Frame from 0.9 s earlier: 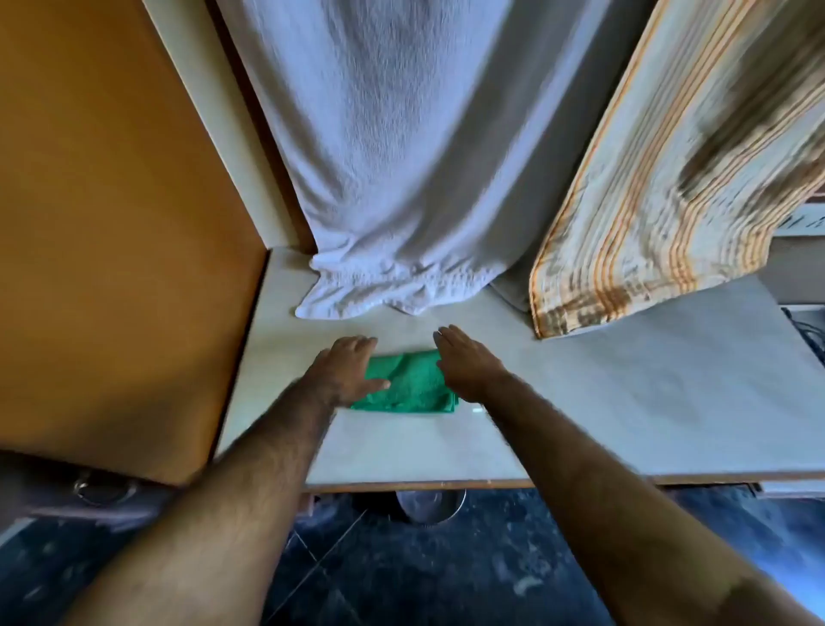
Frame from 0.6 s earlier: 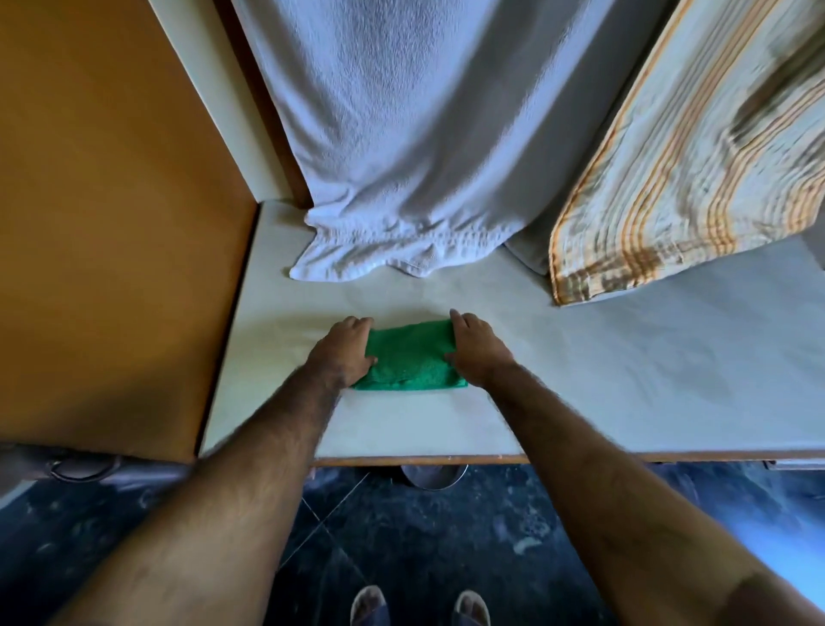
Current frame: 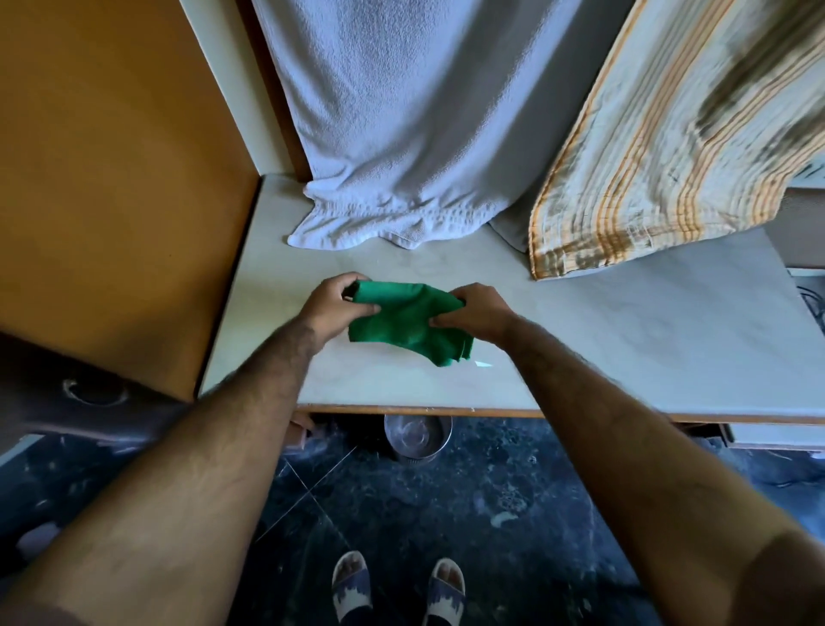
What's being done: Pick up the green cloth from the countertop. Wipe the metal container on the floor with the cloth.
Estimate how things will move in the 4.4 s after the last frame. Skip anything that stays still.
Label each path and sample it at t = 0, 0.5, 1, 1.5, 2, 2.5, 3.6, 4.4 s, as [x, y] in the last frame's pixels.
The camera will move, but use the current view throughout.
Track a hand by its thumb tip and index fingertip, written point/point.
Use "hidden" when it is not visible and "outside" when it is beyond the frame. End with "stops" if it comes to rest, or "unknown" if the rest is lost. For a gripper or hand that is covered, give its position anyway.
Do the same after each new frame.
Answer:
green cloth: [409, 320] [397, 431] [371, 500] [357, 458] [394, 435] [405, 461] [420, 427] [420, 431]
perforated metal bin: [418, 435] [418, 435] [418, 435] [418, 435] [412, 445] [424, 462] [396, 458] [403, 457]
left hand: [377, 312]/[374, 293] [372, 412]/[377, 416] [364, 467]/[390, 481] [350, 442]/[365, 445] [396, 418]/[396, 411] [402, 435]/[398, 425] [426, 424]/[423, 412] [423, 429]/[423, 416]
right hand: [436, 322]/[440, 307] [424, 441]/[400, 412] [370, 533]/[370, 501] [382, 453]/[389, 439] [403, 441]/[401, 436] [413, 444]/[412, 439] [431, 458]/[429, 452] [422, 462]/[421, 454]

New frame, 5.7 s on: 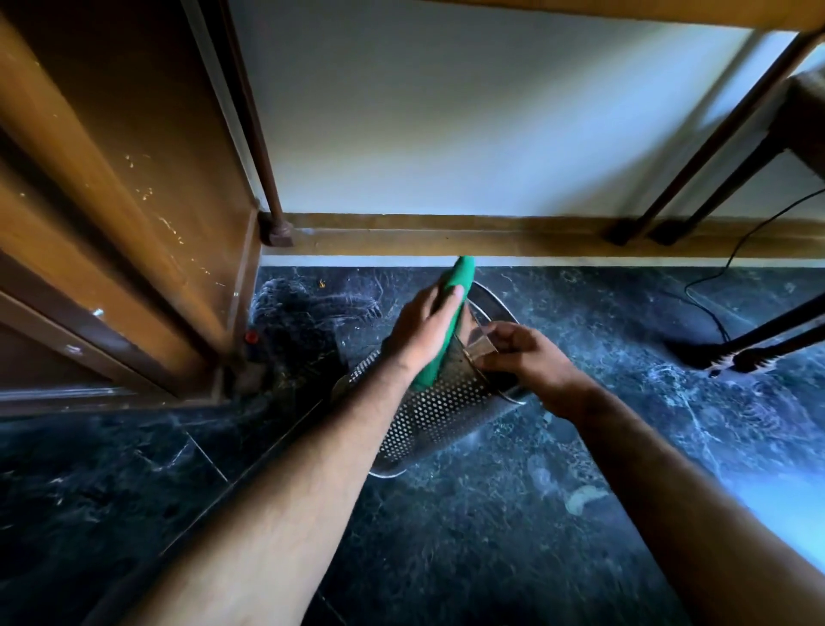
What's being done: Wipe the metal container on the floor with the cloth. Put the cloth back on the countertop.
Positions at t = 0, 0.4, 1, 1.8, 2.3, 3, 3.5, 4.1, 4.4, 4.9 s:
green cloth: [450, 323] [389, 374] [388, 369] [374, 390] [409, 376] [428, 309] [344, 347] [349, 295] [431, 236] hidden
perforated metal bin: [436, 385] [438, 382] [447, 367] [440, 387] [457, 369] [467, 338] [450, 335] [458, 287] stops
left hand: [461, 289]/[460, 291] [400, 321]/[395, 333] [391, 330]/[380, 331] [387, 338]/[383, 368] [410, 336]/[405, 321] [423, 258]/[426, 266] [316, 310]/[339, 316] [313, 263]/[330, 282] [355, 85]/[287, 182] unknown
right hand: [473, 359]/[467, 347] [467, 338]/[468, 337] [481, 335]/[477, 330] [463, 343]/[462, 337] [470, 339]/[467, 327] [459, 351]/[453, 337] [423, 365]/[417, 361] [389, 372]/[367, 306] [522, 180]/[465, 177] unknown

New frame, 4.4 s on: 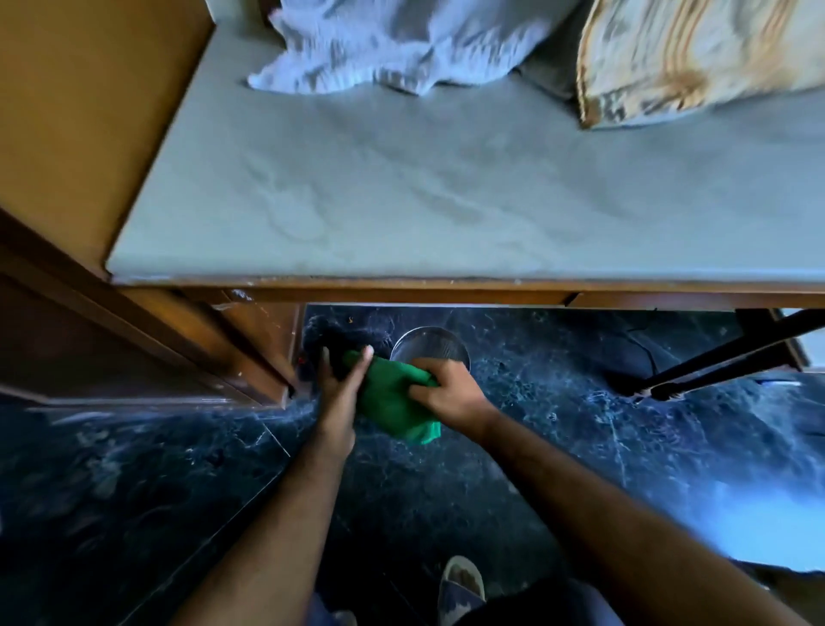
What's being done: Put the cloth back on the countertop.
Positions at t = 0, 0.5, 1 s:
green cloth: [392, 398] [438, 296] [409, 103]
left hand: [368, 346]/[341, 349] [382, 289]/[385, 283] [337, 104]/[340, 92]
right hand: [415, 394]/[401, 385] [506, 271]/[492, 261] [490, 84]/[488, 98]

